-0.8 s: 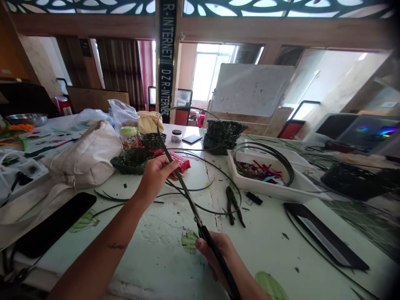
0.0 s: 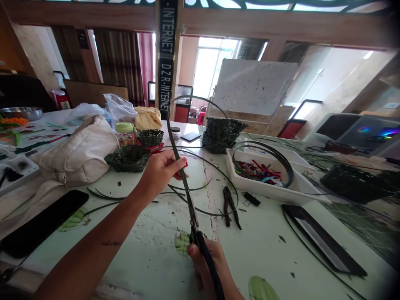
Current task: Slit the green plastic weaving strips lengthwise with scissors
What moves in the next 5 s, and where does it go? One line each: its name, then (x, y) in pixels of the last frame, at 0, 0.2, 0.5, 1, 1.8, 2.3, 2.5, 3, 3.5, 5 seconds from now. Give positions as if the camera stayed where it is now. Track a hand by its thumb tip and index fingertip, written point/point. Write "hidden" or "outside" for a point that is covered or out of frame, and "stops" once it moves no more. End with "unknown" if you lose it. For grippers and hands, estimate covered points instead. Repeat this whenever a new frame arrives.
long green plastic weaving strip: (176, 154) (176, 153) (177, 155) (182, 158) (182, 164) (184, 167) (183, 169) (185, 170) (176, 158) (183, 166)
left hand: (190, 159)/(187, 165) (189, 158)/(185, 165) (190, 161)/(186, 167) (195, 162)/(191, 169) (194, 169)/(185, 179) (195, 171)/(188, 182) (197, 171)/(193, 179) (198, 173)/(192, 183) (186, 161)/(183, 169) (193, 169)/(190, 178)

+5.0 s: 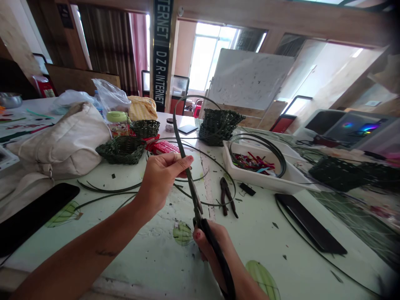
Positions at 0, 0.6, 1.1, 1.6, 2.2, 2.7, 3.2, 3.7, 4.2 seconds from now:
long green plastic weaving strip: (183, 154) (182, 152) (171, 145) (174, 147) (180, 153) (180, 154) (163, 136) (170, 145) (170, 145)
left hand: (195, 157)/(191, 167) (191, 152)/(188, 158) (183, 147)/(177, 155) (187, 150)/(184, 156) (192, 156)/(188, 165) (192, 157)/(190, 166) (175, 139)/(168, 141) (185, 147)/(177, 154) (185, 147)/(179, 154)
right hand: (194, 226)/(201, 246) (189, 229)/(204, 248) (187, 229)/(202, 244) (190, 230)/(202, 250) (192, 224)/(203, 243) (190, 226)/(204, 246) (187, 231)/(200, 248) (190, 234)/(202, 247) (187, 233)/(205, 249)

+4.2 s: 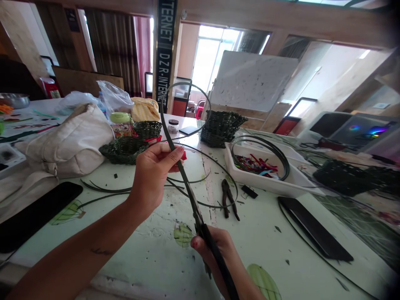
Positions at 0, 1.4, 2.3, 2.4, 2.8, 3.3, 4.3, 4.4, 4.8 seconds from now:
black-handled scissors: (203, 230) (204, 221) (203, 216) (202, 215) (200, 218) (206, 219) (197, 223) stops
long green plastic weaving strip: (172, 146) (173, 150) (176, 153) (177, 153) (176, 153) (171, 145) (158, 162) stops
left hand: (187, 148)/(180, 155) (186, 152)/(181, 159) (188, 156)/(186, 160) (188, 156)/(185, 160) (187, 156)/(183, 163) (179, 147)/(176, 149) (172, 165)/(162, 172) stops
right hand: (187, 234)/(205, 251) (192, 224)/(206, 244) (192, 217)/(205, 237) (190, 217)/(204, 236) (186, 217)/(203, 235) (194, 220)/(213, 238) (186, 230)/(206, 241) stops

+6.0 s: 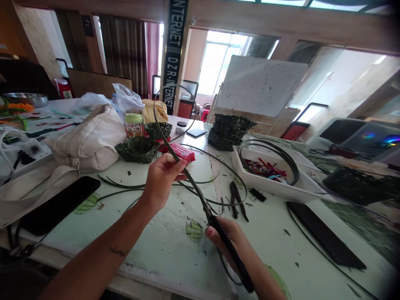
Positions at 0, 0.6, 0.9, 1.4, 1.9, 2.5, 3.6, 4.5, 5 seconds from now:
long green plastic weaving strip: (176, 157) (175, 157) (176, 158) (184, 164) (183, 163) (171, 153) (178, 160) stops
left hand: (187, 161)/(178, 167) (187, 162)/(177, 166) (188, 162)/(178, 167) (195, 169)/(187, 176) (194, 168)/(187, 175) (182, 159)/(175, 158) (190, 165)/(182, 167) stops

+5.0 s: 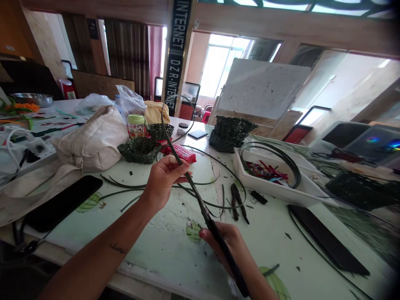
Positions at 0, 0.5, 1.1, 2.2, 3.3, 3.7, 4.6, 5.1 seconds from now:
black-handled scissors: (211, 225) (209, 226) (210, 226) (209, 224) (208, 226) (210, 227) (207, 223) (203, 222)
long green plastic weaving strip: (179, 160) (169, 151) (176, 158) (180, 163) (173, 156) (176, 159) (174, 158) (158, 147)
left hand: (191, 165)/(184, 165) (178, 155)/(175, 154) (187, 162)/(182, 163) (192, 166)/(186, 168) (184, 159)/(177, 161) (189, 163)/(183, 164) (186, 161)/(179, 163) (169, 149)/(160, 152)
right hand: (197, 227)/(218, 243) (196, 231)/(217, 244) (197, 230)/(218, 242) (197, 226)/(218, 239) (196, 229)/(216, 241) (198, 232)/(215, 242) (194, 222)/(216, 234) (192, 228)/(210, 237)

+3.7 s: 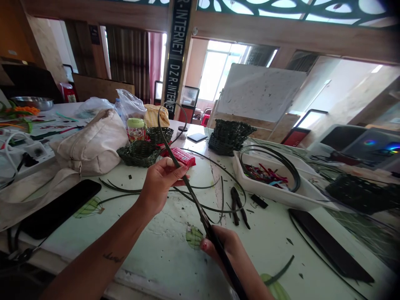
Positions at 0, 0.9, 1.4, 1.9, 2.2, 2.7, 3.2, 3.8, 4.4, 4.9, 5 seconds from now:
black-handled scissors: (211, 232) (207, 229) (203, 228) (208, 230) (208, 231) (206, 228) (207, 227) (207, 228) (204, 225) (201, 216) (200, 213)
long green plastic weaving strip: (176, 163) (173, 162) (158, 152) (169, 159) (169, 158) (168, 158) (171, 161) (176, 165) (175, 165) (170, 162) (169, 162)
left hand: (189, 167)/(182, 168) (185, 166)/(179, 167) (169, 154)/(160, 156) (182, 162)/(171, 166) (181, 162)/(171, 166) (181, 162)/(172, 164) (183, 163)/(175, 167) (188, 168)/(181, 171) (188, 167)/(181, 170) (182, 164)/(174, 169) (181, 163)/(173, 168)
right hand: (198, 238)/(215, 249) (194, 228)/(216, 240) (192, 234)/(210, 244) (198, 234)/(213, 246) (196, 235)/(213, 248) (193, 231)/(215, 244) (193, 230)/(213, 244) (195, 231)/(212, 246) (192, 228)/(213, 243) (187, 220)/(209, 237) (187, 219)/(209, 237)

